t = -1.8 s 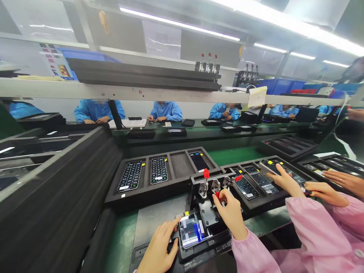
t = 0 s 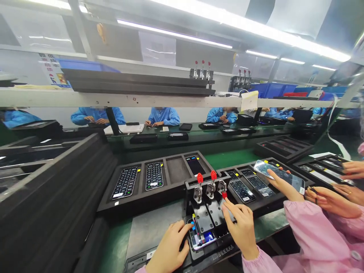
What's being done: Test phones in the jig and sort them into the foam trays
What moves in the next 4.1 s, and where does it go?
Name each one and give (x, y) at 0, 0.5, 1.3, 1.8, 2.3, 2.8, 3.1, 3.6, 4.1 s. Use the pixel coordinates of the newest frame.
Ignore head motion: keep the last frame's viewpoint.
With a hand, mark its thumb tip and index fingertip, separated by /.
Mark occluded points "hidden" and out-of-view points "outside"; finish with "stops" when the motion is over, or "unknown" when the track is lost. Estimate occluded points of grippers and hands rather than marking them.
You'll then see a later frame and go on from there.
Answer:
smartphone with yellow sticker: (203, 234) (203, 235) (203, 235) (203, 235) (203, 235) (203, 235) (204, 237) (139, 262) (172, 169)
black sliding phone holder of the jig: (206, 245) (206, 245) (206, 245) (206, 245) (206, 245) (206, 245) (206, 247) outside outside
red-handled toggle clamp: (225, 196) (224, 196) (224, 196) (224, 196) (224, 195) (224, 195) (232, 180) stops
left hand: (184, 241)/(195, 224) (183, 244)/(192, 221) (183, 244)/(192, 222) (183, 243)/(192, 221) (183, 243)/(192, 221) (183, 243)/(192, 222) (175, 245)/(184, 225) unknown
right hand: (225, 211)/(225, 205) (223, 201)/(226, 200) (222, 199)/(226, 201) (223, 198)/(227, 199) (223, 198)/(226, 199) (224, 199)/(227, 201) (242, 196)/(241, 197) (158, 265)/(160, 240) (173, 243)/(157, 225)

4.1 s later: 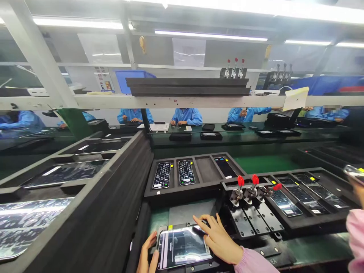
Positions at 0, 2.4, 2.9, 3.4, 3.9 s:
smartphone with yellow sticker: (225, 167) (197, 184) (191, 243) (192, 246) (216, 240)
black sliding phone holder of the jig: (184, 260) (184, 260) (184, 260) (184, 260) (220, 256)
right hand: (209, 237)/(194, 217) (203, 184)/(207, 181) (191, 247)/(187, 232) (191, 241)/(188, 217) (240, 180)/(239, 177)

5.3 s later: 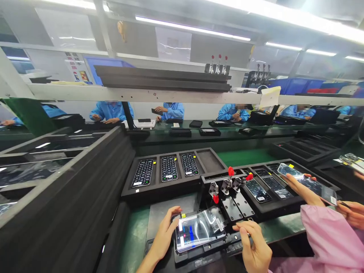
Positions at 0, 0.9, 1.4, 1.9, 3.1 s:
right hand: (242, 232)/(238, 229) (240, 239)/(236, 241) (237, 240)/(233, 241) (235, 240)/(232, 242) (232, 226)/(228, 227)

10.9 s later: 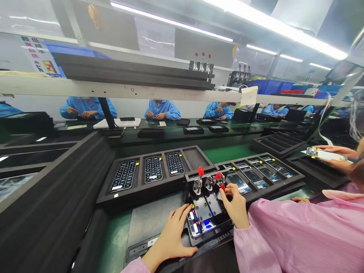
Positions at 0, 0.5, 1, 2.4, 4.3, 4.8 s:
red-handled toggle clamp: (222, 187) (223, 187) (231, 175) (223, 166) stops
left hand: (193, 251)/(193, 206) (194, 252)/(193, 206) (194, 253)/(193, 207) (98, 264)/(102, 241) (178, 151)/(180, 149) (222, 161)/(221, 159)
right hand: (222, 190)/(227, 188) (221, 189)/(225, 187) (228, 186)/(234, 177) (174, 231)/(161, 210) (193, 122)/(197, 119) unknown

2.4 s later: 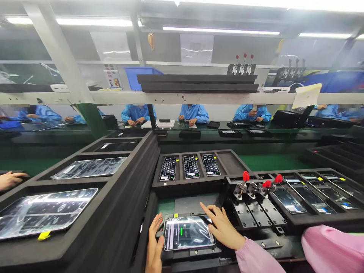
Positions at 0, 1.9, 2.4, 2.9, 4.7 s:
smartphone with yellow sticker: (288, 199) (288, 199) (288, 199) (284, 178) (174, 163)
black foam tray of phones: (323, 196) (323, 196) (323, 196) (319, 178) (205, 164)
left hand: (158, 232)/(158, 216) (224, 152)/(224, 150) (263, 168)/(261, 166) (270, 163)/(268, 164) (177, 156)/(172, 154)
right hand: (213, 226)/(202, 204) (237, 124)/(240, 121) unknown

